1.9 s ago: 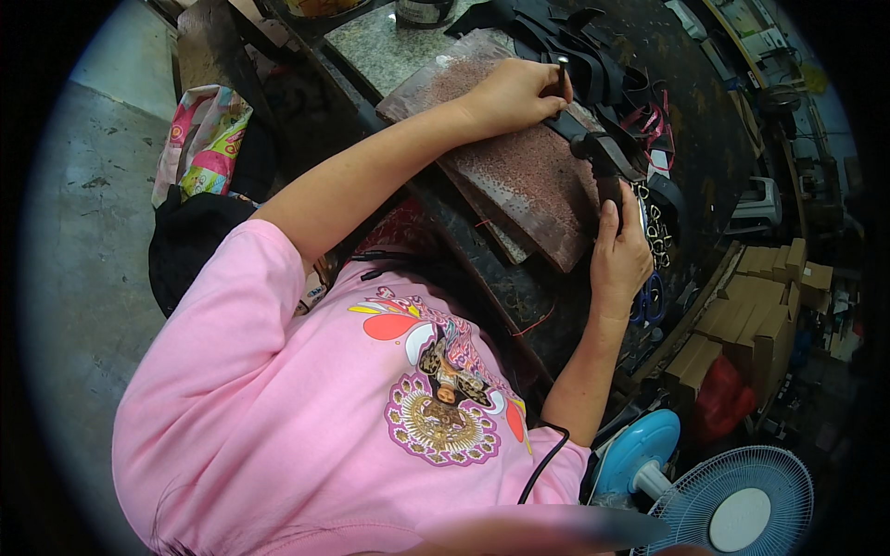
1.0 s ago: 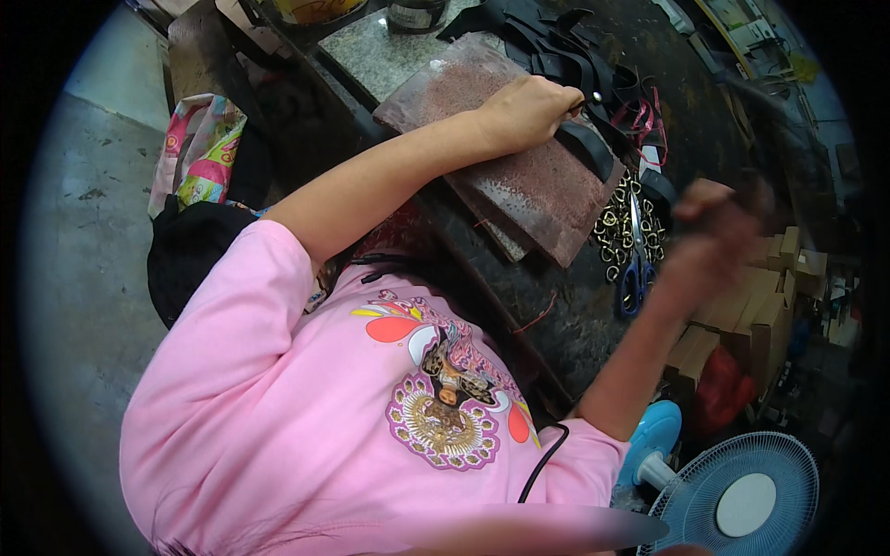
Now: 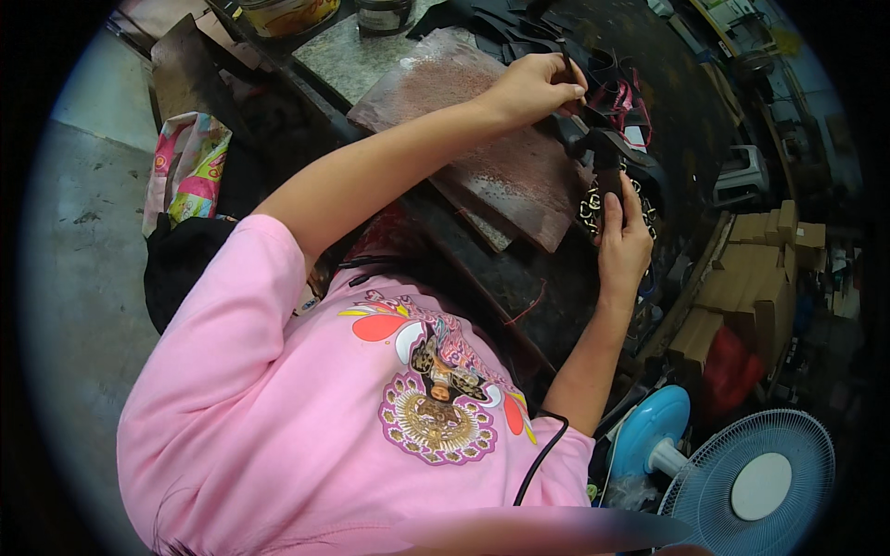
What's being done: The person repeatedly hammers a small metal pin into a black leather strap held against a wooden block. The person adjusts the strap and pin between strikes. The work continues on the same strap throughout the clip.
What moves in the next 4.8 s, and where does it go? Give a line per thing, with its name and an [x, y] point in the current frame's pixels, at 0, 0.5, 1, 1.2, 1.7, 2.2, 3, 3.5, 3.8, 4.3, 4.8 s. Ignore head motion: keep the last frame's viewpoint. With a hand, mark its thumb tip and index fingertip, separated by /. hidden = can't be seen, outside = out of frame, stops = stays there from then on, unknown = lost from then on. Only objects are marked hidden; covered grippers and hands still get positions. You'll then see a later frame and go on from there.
claw hammer: [608, 170] [617, 188] [617, 190] [615, 191] [671, 180] [674, 198] [555, 189] [562, 193] stops
metal punch pin: [570, 72] [588, 104] [579, 97] [587, 103] [609, 128] [606, 118] [502, 43] [508, 42] [509, 44] [517, 46] [521, 49]
black leather strap: [567, 128] [579, 147] [581, 147] [581, 148] [527, 105] [527, 103] [556, 119] [543, 114] [623, 135] [648, 171] hidden
left hand: [583, 89]/[585, 89] [587, 124]/[588, 122] [585, 126]/[584, 122] [586, 130]/[586, 121] [594, 145]/[597, 135] [595, 137]/[599, 130] [520, 51]/[522, 54] [522, 52]/[525, 50] [524, 54]/[526, 52] [529, 58]/[531, 58] [535, 62]/[534, 63]
right hand: [610, 195]/[623, 177] [617, 215]/[629, 199] [618, 217]/[629, 201] [613, 226]/[624, 211] [682, 195]/[690, 174] [668, 227]/[682, 207] [567, 223]/[577, 191] [568, 136]/[571, 114] [661, 149]/[646, 131] [671, 176]/[673, 154] [578, 70]/[588, 56]

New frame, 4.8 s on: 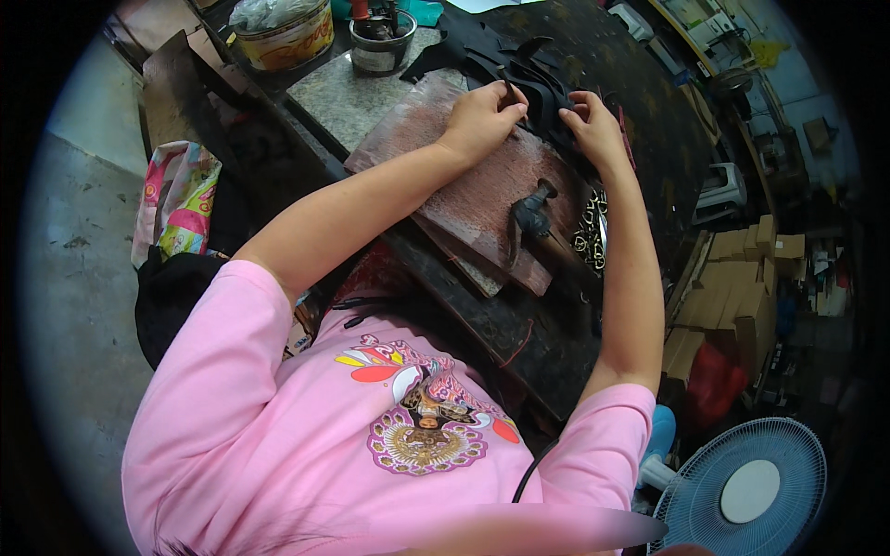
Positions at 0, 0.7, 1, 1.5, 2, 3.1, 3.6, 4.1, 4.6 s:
claw hammer: [545, 234] [545, 234] [545, 234] [545, 234] [545, 234] [565, 178] stops
metal punch pin: [510, 93] [509, 83] [526, 107] [517, 104] [554, 129] [532, 94] [505, 95] stops
black leather strap: [556, 122] [533, 152] [548, 166] [540, 161] [594, 160] [520, 144] stops
left hand: [523, 107]/[522, 106] [521, 98]/[521, 96] [531, 129]/[531, 124] [526, 116]/[526, 115] [568, 161]/[571, 159] [530, 110]/[528, 103] [516, 117]/[518, 114] stops
right hand: [563, 110]/[573, 95] [568, 191]/[562, 169] [572, 217]/[579, 194] [570, 178]/[573, 164] [591, 161]/[598, 155] [570, 201]/[580, 180] stops

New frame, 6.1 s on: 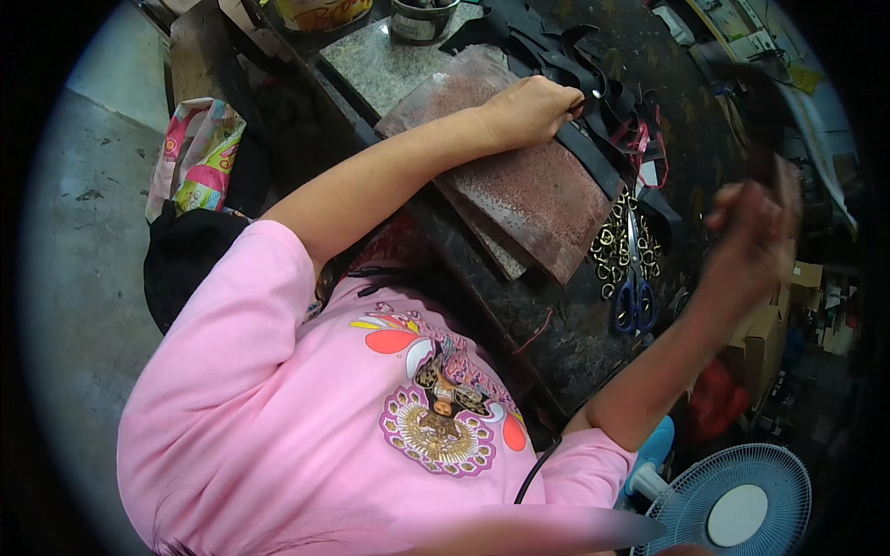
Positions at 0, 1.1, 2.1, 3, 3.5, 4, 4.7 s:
claw hammer: [762, 139] [649, 205] [634, 215] [632, 211] [782, 297] [680, 197] [628, 213]
metal punch pin: [584, 97] [609, 108] [598, 123] [616, 138] [627, 151] [626, 146] [573, 58]
black leather strap: [587, 153] [597, 166] [600, 171] [602, 173] [551, 117] [550, 117] [664, 211]
left hand: [569, 115]/[572, 110] [607, 133]/[609, 129] [603, 148]/[603, 143] [611, 157]/[613, 147] [616, 163]/[617, 156] [616, 165]/[615, 157] [588, 78]/[592, 78]
right hand: [761, 181]/[748, 170] [644, 224]/[656, 211] [630, 237]/[646, 224] [630, 238]/[644, 225] [757, 261]/[757, 232] [690, 224]/[703, 206] [620, 237]/[638, 220]

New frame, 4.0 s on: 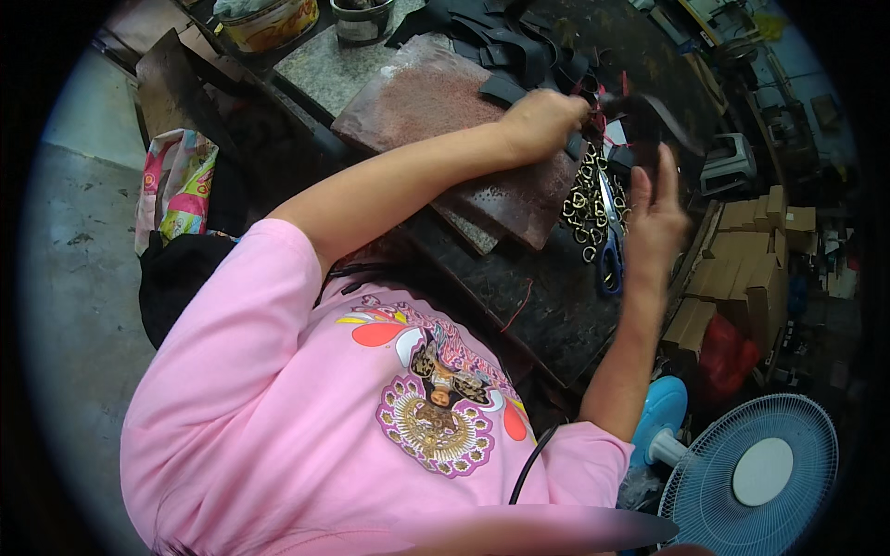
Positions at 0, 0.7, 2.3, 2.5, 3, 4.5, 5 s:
claw hammer: [645, 146] [601, 175] [537, 184] [537, 184] [537, 184] [539, 174] [610, 147]
metal punch pin: [587, 108] [518, 31] [480, 45] [482, 40] [485, 43] [488, 66] [521, 100]
black leather strap: [505, 92] [636, 166] [636, 166] [636, 166] hidden hidden hidden
black leather strap: hidden hidden hidden hidden hidden [483, 104] [518, 128]
pink ribbon strip: [627, 86] [627, 86] [627, 86] [627, 86] [628, 89] [634, 116] [634, 116]
left hand: [579, 128]/[578, 121] [536, 47]/[540, 46] [498, 55]/[498, 53] [499, 53]/[499, 51] [499, 53]/[500, 51] [500, 88]/[501, 90] [487, 111]/[488, 108]
right hand: [659, 171]/[672, 152] [595, 199]/[611, 179] [665, 178]/[672, 157] [637, 176]/[643, 157] [619, 109]/[630, 94] [544, 186]/[558, 159] [615, 181]/[615, 166]

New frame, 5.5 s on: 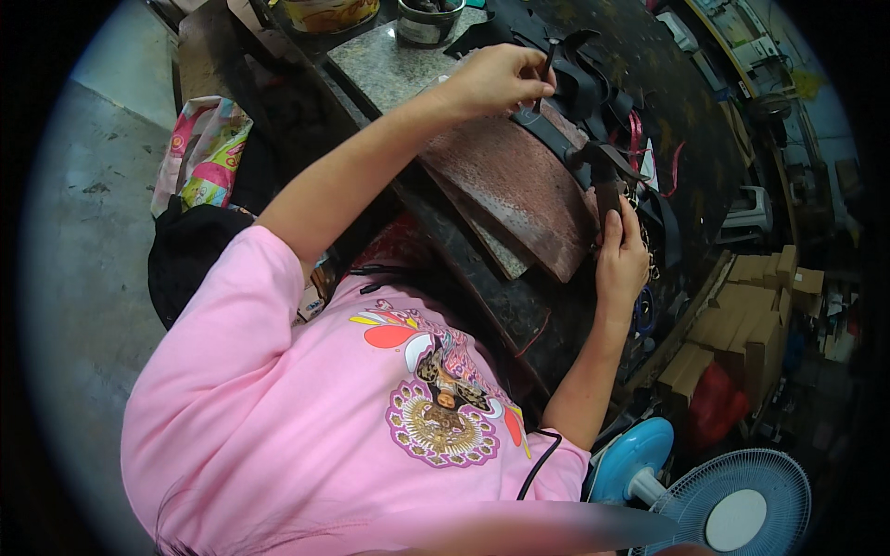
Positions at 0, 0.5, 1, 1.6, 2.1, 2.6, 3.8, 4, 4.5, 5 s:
claw hammer: [606, 183] [605, 182] [605, 182] [605, 183] [605, 182] [796, 228] [612, 197] [610, 194] [612, 192] [610, 205]
metal punch pin: [547, 72] [519, 76] [519, 74] [521, 73] [530, 75] [570, 97] [518, 62] [521, 63] [589, 112] [575, 115]
black leather strap: [548, 135] [548, 132] [548, 133] [549, 133] [551, 134] [565, 150] [565, 136] [571, 134] [571, 162] [575, 169]
left hand: [548, 89]/[546, 88] [531, 96]/[530, 91] [531, 96]/[531, 92] [534, 96]/[532, 91] [536, 99]/[536, 91] [547, 109]/[556, 104] [539, 75]/[540, 74] [544, 73]/[544, 70] [588, 132]/[591, 126] [580, 141]/[581, 136]
right hand: [613, 210]/[621, 196] [611, 212]/[620, 197] [610, 212]/[620, 197] [610, 212]/[619, 197] [611, 213]/[620, 198] [754, 219]/[756, 180] [608, 231]/[629, 208] [606, 228]/[627, 204] [608, 228]/[627, 205] [605, 239]/[626, 217]

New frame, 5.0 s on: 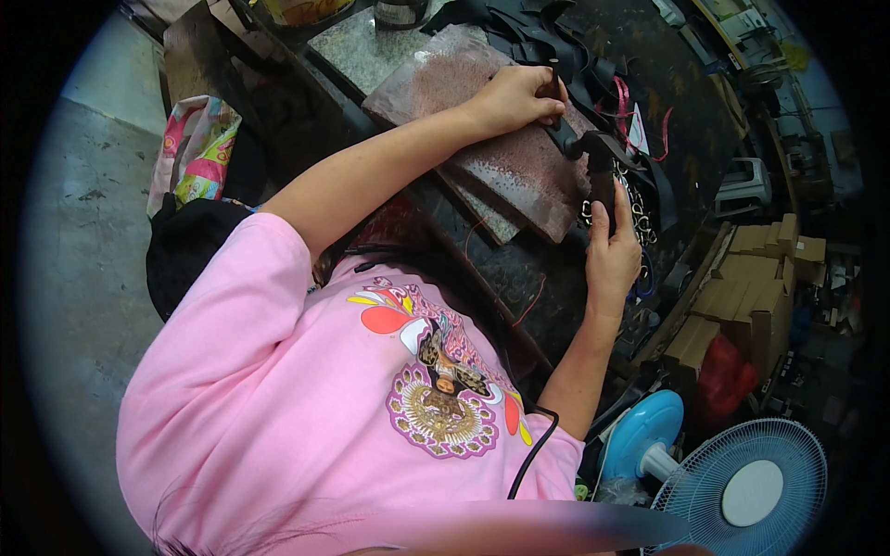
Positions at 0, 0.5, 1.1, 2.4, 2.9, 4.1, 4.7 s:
claw hammer: [601, 171] [601, 173] [600, 172] [652, 145] [663, 160] [598, 167] [566, 190]
metal punch pin: [556, 82] [555, 82] [556, 83] [597, 108] [596, 110] [531, 21] [483, 36]
black leather strap: [560, 135] [559, 135] [559, 134] [517, 82] [517, 81] [538, 104] [538, 104]
left hand: [563, 107]/[564, 102] [563, 108]/[565, 103] [565, 107]/[563, 102] [581, 127]/[586, 117] [579, 125]/[585, 116] [542, 37]/[541, 34] [495, 48]/[495, 47]
right hand: [597, 202]/[617, 180] [597, 203]/[617, 182] [596, 205]/[616, 182] [690, 179]/[700, 162] [654, 190]/[668, 169] [594, 198]/[612, 174] [584, 143]/[587, 131]

